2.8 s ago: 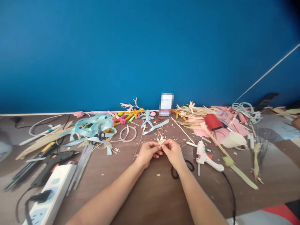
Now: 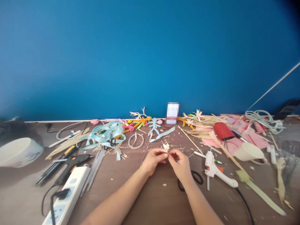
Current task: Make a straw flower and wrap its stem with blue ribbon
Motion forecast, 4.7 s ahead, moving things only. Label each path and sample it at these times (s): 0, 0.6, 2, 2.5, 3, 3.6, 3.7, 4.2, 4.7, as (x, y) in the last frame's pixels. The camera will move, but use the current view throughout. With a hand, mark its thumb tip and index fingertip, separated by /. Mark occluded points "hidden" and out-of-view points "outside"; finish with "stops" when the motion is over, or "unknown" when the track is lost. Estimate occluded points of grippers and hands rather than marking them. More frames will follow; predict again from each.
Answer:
small straw flower: (166, 148) (182, 142) (181, 145) (179, 145) (178, 147) (189, 143) (191, 144) (187, 145) (183, 143)
straw flower on wire stem with blue ribbon: (151, 139) (151, 139) (170, 151) (169, 150) (166, 148) (170, 150) (169, 148) (161, 143) (126, 124)
left hand: (168, 155)/(167, 153) (147, 140)/(148, 141) (172, 152)/(171, 152) (170, 150)/(170, 153) (168, 149)/(167, 152) (169, 152)/(170, 152) (168, 150)/(169, 150) (163, 143)/(161, 146) (129, 126)/(127, 128)
right hand: (168, 154)/(168, 157) (180, 148)/(181, 149) (180, 152)/(181, 153) (178, 151)/(180, 152) (176, 153)/(178, 155) (185, 148)/(186, 148) (186, 148)/(187, 146) (184, 150)/(185, 150) (184, 150)/(184, 151)

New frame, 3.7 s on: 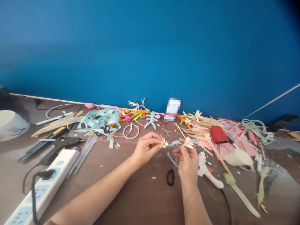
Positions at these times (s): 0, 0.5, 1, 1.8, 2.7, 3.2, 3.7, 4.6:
small straw flower: (187, 143) (182, 143) (178, 141) hidden hidden hidden (181, 150) (181, 150)
straw flower on wire stem with blue ribbon: (165, 144) (158, 137) (123, 113) (167, 145) (165, 148) (167, 150) (153, 132) (165, 146)
left hand: (163, 145)/(164, 146) (159, 138)/(157, 140) (126, 114)/(124, 116) (162, 146)/(164, 147) (162, 147)/(164, 147) (163, 149)/(166, 149) (155, 133)/(153, 133) (164, 149)/(165, 149)
right hand: (182, 146)/(182, 144) (179, 147)/(180, 148) (178, 148)/(177, 148) (173, 150)/(174, 144) (169, 155)/(168, 153) (174, 150)/(171, 152) (157, 153)/(156, 151) (161, 154)/(157, 153)

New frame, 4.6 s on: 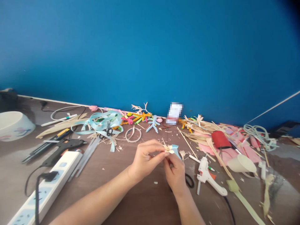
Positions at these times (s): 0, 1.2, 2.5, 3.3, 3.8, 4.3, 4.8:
straw flower on wire stem with blue ribbon: (169, 150) (157, 137) (156, 142) (157, 142) (175, 154) (175, 160) (173, 166)
left hand: (167, 153)/(169, 153) (158, 138)/(157, 139) (157, 142)/(157, 144) (159, 144)/(158, 145) (167, 155)/(174, 154) (165, 161)/(174, 159) (168, 164)/(173, 166)
right hand: (164, 157)/(160, 157) (159, 156)/(154, 157) (157, 155)/(154, 157) (156, 156)/(153, 159) (190, 165)/(189, 157) (178, 162)/(178, 165) (178, 163)/(178, 167)

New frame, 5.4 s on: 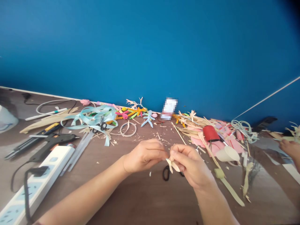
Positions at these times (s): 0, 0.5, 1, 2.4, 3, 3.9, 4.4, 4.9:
straw flower on wire stem with blue ribbon: (171, 163) (169, 166) (171, 168) (168, 152) (129, 110) (161, 140) (161, 145) (162, 147)
left hand: (164, 159)/(170, 160) (165, 165)/(169, 167) (166, 164)/(168, 167) (161, 149)/(166, 148) (133, 114)/(131, 114) (157, 140)/(158, 142) (159, 144)/(162, 145) (160, 146)/(162, 148)
right hand: (170, 151)/(174, 161) (172, 165)/(170, 162) (165, 154)/(172, 163) (177, 150)/(175, 153) (198, 152)/(195, 151) unknown

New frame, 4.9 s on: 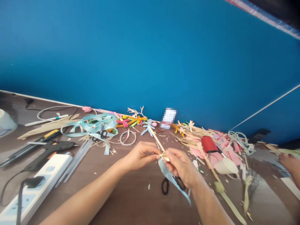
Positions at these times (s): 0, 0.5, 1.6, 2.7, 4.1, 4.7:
straw flower on wire stem with blue ribbon: (163, 159) (164, 161) (162, 156) (163, 150) stops
flat pale straw strip: (157, 142) (158, 144) (149, 149) (183, 127) (154, 143) (154, 140)
left hand: (160, 157)/(163, 159) (161, 160)/(165, 162) (162, 160)/(163, 161) (163, 152)/(161, 156) (158, 152)/(160, 152) (157, 152)/(160, 153)
right hand: (165, 150)/(167, 163) (165, 153)/(168, 170) (171, 160)/(164, 154) (191, 152)/(191, 137) (172, 159)/(170, 143) (168, 156)/(165, 150)

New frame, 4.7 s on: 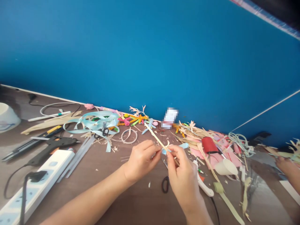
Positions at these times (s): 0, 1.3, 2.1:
straw flower on wire stem with blue ribbon: (165, 151) (163, 147) (167, 158)
flat pale straw strip: (157, 138) (180, 141) (157, 144)
left hand: (159, 151)/(162, 151) (158, 148)/(160, 147) (164, 158)/(168, 158)
right hand: (170, 155)/(167, 149) (185, 151)/(183, 151) (170, 153)/(170, 162)

